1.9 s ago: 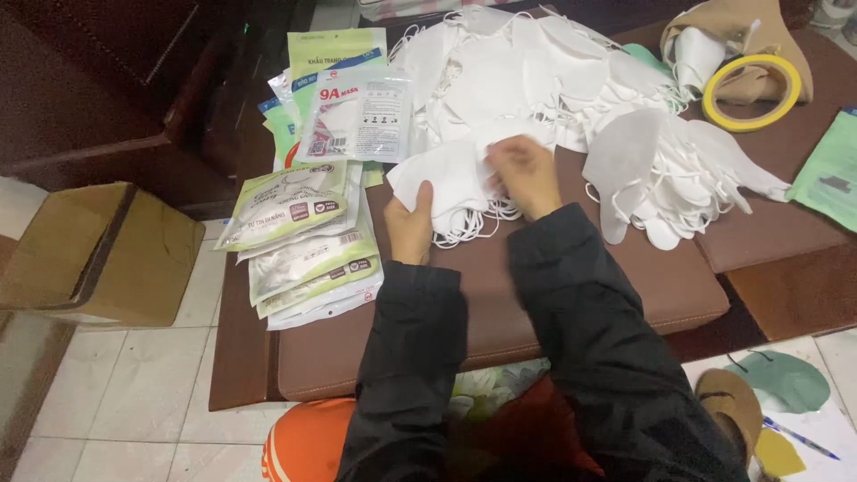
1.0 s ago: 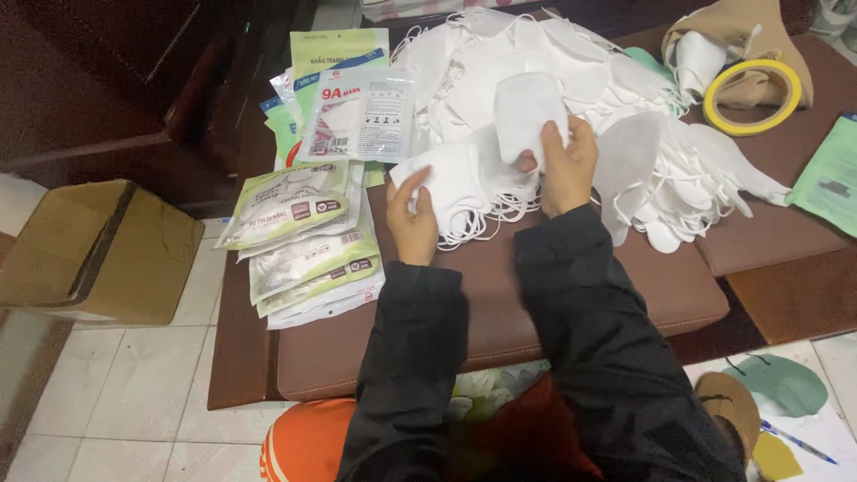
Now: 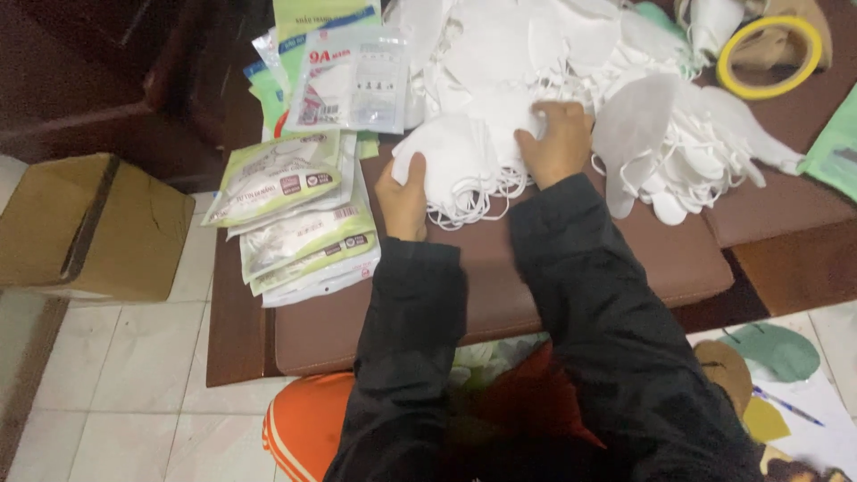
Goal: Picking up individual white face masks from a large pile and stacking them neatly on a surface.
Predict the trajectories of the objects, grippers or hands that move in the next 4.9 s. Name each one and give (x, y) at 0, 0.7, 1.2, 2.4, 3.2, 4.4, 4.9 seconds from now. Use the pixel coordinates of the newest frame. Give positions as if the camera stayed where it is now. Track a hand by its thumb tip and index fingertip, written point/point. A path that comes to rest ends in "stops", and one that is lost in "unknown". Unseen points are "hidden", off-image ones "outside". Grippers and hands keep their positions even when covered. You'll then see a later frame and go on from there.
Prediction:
stack of white face masks: (447, 166) (445, 170) (444, 167) (448, 172) (461, 190) stops
white face mask: hidden hidden hidden (516, 133) (469, 163) hidden hidden
white face mask: hidden hidden hidden hidden hidden (511, 139) (533, 109)
left hand: (418, 155)/(409, 150) (419, 164)/(412, 155) (416, 164)/(410, 155) (425, 162)/(400, 129) (416, 147)/(439, 156) (436, 166)/(428, 167) (433, 166)/(427, 168)
right hand: (522, 135)/(536, 110) (525, 116)/(535, 110) (547, 110)/(556, 89) (522, 145)/(542, 122) (483, 148)/(491, 137) (523, 143)/(540, 129) (577, 80)/(587, 84)

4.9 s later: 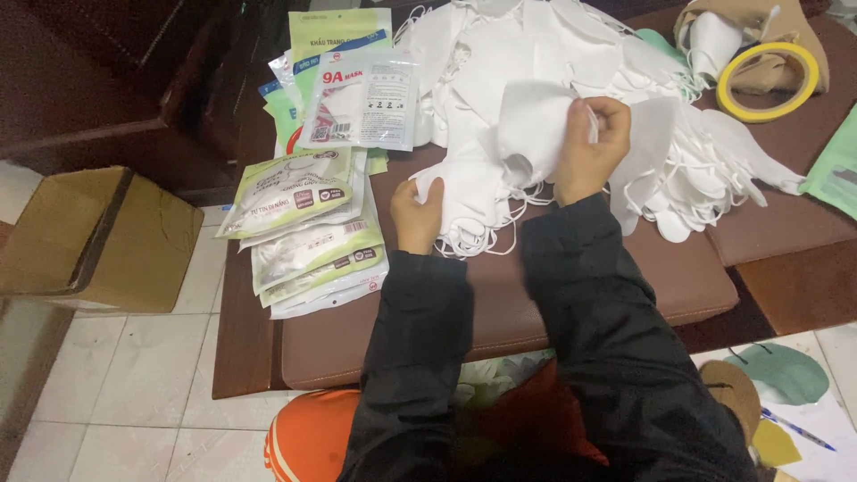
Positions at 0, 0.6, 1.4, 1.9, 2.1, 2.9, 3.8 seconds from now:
stack of white face masks: (463, 201) (465, 200) (469, 202) (454, 188) (453, 185) (452, 184) (445, 186)
white face mask: (536, 126) (484, 168) (475, 172) hidden hidden hidden hidden
white face mask: hidden hidden hidden (506, 145) (513, 142) (516, 143) (521, 88)
left hand: (438, 180)/(432, 182) (443, 172)/(441, 166) (461, 174)/(411, 139) (430, 174)/(423, 159) (426, 173)/(420, 159) (428, 174)/(422, 161) (418, 176)/(413, 164)
right hand: (578, 99)/(588, 102) (505, 133)/(515, 130) (492, 140)/(502, 138) (520, 137)/(526, 128) (510, 163)/(545, 123) (524, 146)/(551, 122) (547, 112)/(566, 89)

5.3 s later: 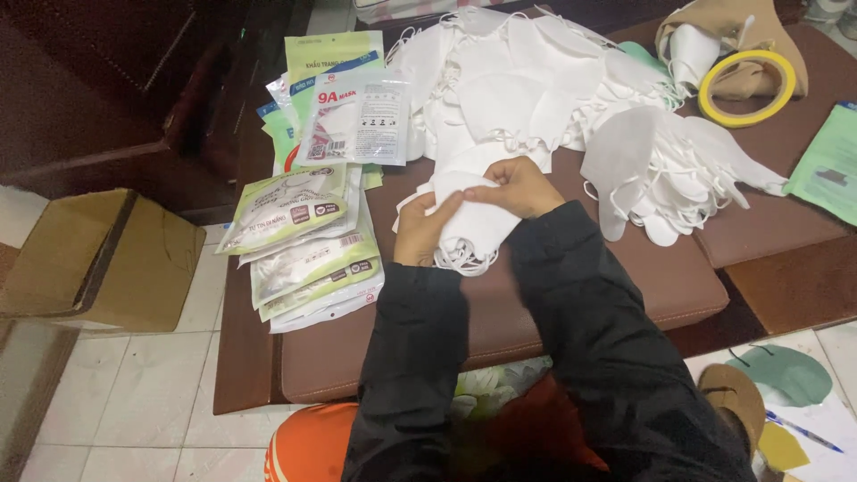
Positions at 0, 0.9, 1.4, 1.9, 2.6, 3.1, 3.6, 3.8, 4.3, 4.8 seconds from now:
stack of white face masks: (463, 220) (432, 198) (433, 198) (433, 197) (433, 199) (427, 189) (417, 178) (426, 184) (430, 193) (438, 196)
white face mask: hidden (488, 168) (487, 168) (487, 168) (493, 130) (424, 166) hidden hidden hidden hidden
white face mask: hidden hidden hidden hidden hidden hidden (501, 165) (499, 162) (483, 141) hidden
left hand: (461, 196)/(452, 196) (403, 188)/(398, 173) (406, 185)/(399, 174) (406, 186)/(399, 176) (407, 177)/(404, 171) (396, 184)/(345, 169) (390, 189)/(391, 173) (405, 188)/(407, 174) (412, 176)/(415, 175) (422, 193)/(369, 164)
right hand: (472, 192)/(483, 191) (517, 147)/(520, 140) (512, 171)/(513, 166) (498, 174)/(519, 158) (528, 129)/(532, 128) (471, 204)/(476, 168) (511, 162)/(531, 136) (528, 151)/(532, 141) (533, 137)/(536, 131) (503, 173)/(528, 145)

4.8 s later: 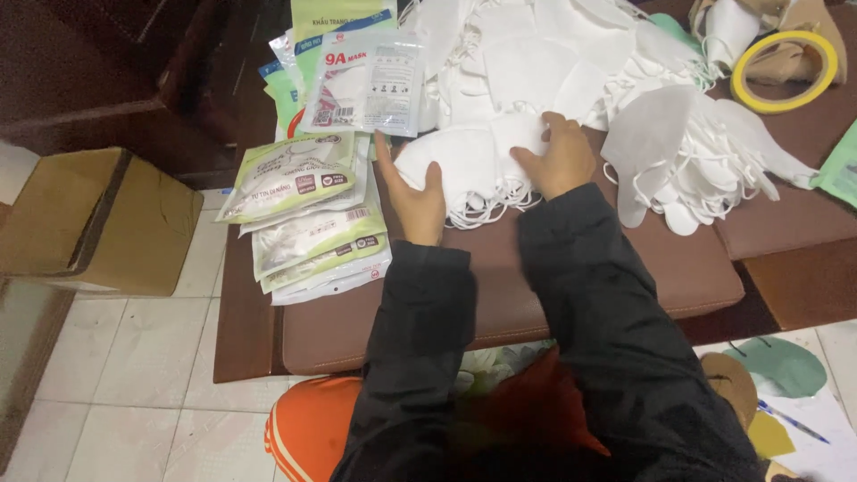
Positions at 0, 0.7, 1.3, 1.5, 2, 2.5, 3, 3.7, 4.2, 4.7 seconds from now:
white face mask: (520, 142) (518, 130) (488, 126) (474, 151) hidden hidden hidden hidden hidden hidden
white face mask: hidden hidden hidden hidden (532, 142) (539, 116) (474, 157) hidden hidden hidden
white face mask: hidden hidden hidden hidden hidden hidden hidden (525, 148) (526, 146) (564, 105)
left hand: (433, 167)/(377, 134) (429, 166)/(432, 151) (430, 147)/(435, 149) (435, 158)/(430, 158) (429, 162)/(430, 160) (429, 167)/(426, 161) (436, 159)/(430, 158) (435, 160)/(430, 158) (432, 161)/(428, 159) (427, 160)/(423, 159)
right hand: (519, 148)/(547, 119) (544, 124)/(550, 108) (525, 116)/(536, 117) (508, 126)/(515, 122) (545, 142)/(579, 113) (587, 97)/(593, 92) (537, 113)/(543, 108) (525, 155)/(539, 140) (524, 156)/(538, 143) (619, 88)/(630, 92)

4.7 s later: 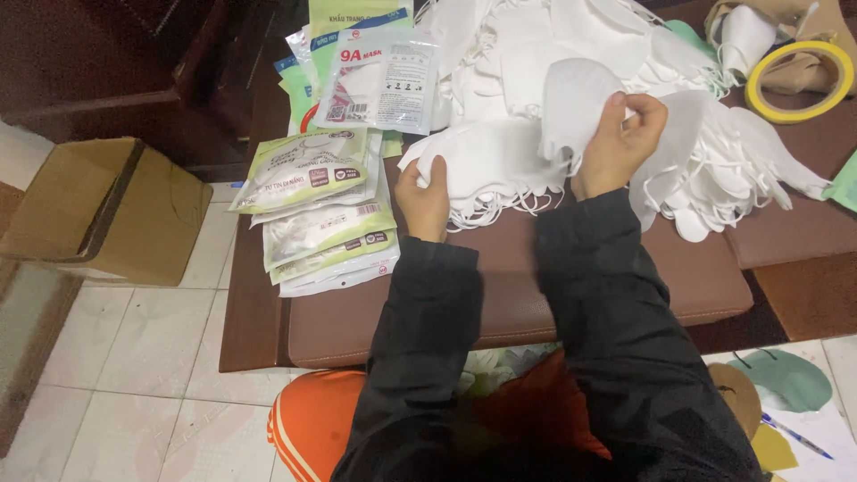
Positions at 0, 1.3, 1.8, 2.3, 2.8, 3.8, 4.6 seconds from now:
white face mask: hidden (568, 109) (514, 138) (488, 157) (468, 162) hidden hidden
left hand: (436, 158)/(433, 157) (445, 162)/(435, 160) (448, 153)/(446, 149) (448, 150)/(458, 145) (434, 152)/(433, 150) (476, 169)/(474, 150) (437, 158)/(431, 146)
right hand: (632, 91)/(643, 95) (623, 89)/(635, 93) (564, 107)/(568, 109) (530, 119)/(531, 119) (487, 149)/(499, 139) (527, 122)/(523, 128) (545, 146)/(555, 132)

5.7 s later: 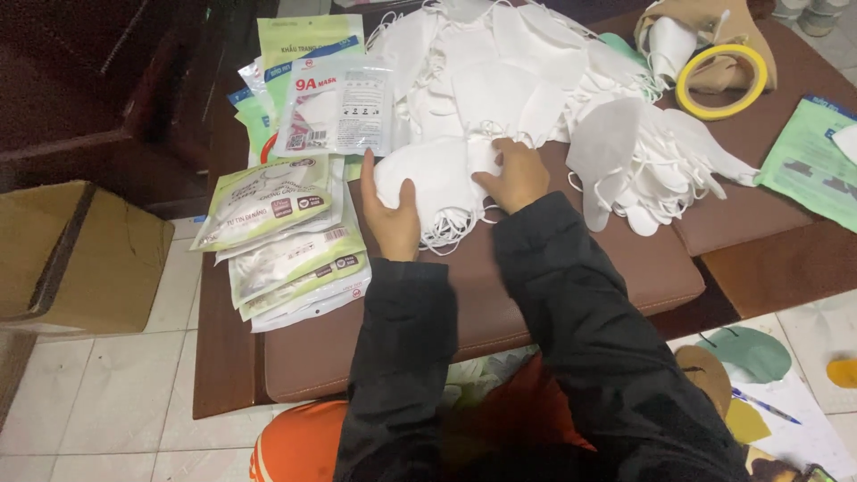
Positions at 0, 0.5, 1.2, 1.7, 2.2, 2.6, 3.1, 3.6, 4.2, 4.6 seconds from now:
stack of white face masks: (426, 190) (427, 184) (418, 186) (433, 186) (430, 175) (420, 174) (439, 182) (433, 181) (437, 187) (434, 179)
white face mask: (482, 161) (484, 159) (506, 126) hidden hidden hidden hidden hidden hidden hidden
white face mask: hidden hidden hidden (496, 158) (507, 141) (519, 143) hidden hidden hidden hidden
white face mask: hidden hidden hidden hidden hidden hidden (509, 110) (490, 109) (433, 154) (427, 153)
left hand: (408, 178)/(369, 147) (405, 182)/(405, 169) (400, 181)/(399, 170) (413, 172)/(407, 172) (407, 161)/(401, 163) (398, 159)/(398, 161) (421, 162)/(406, 167) (417, 165)/(400, 167) (424, 167)/(409, 168) (422, 168)/(391, 168)
right hand: (481, 174)/(498, 147) (486, 175)/(499, 153) (544, 115)/(544, 115) (491, 168)/(513, 158) (525, 132)/(536, 125) (559, 118)/(559, 118) (497, 139)/(502, 138) (514, 119)/(530, 112) (479, 146)/(481, 144) (511, 140)/(557, 101)

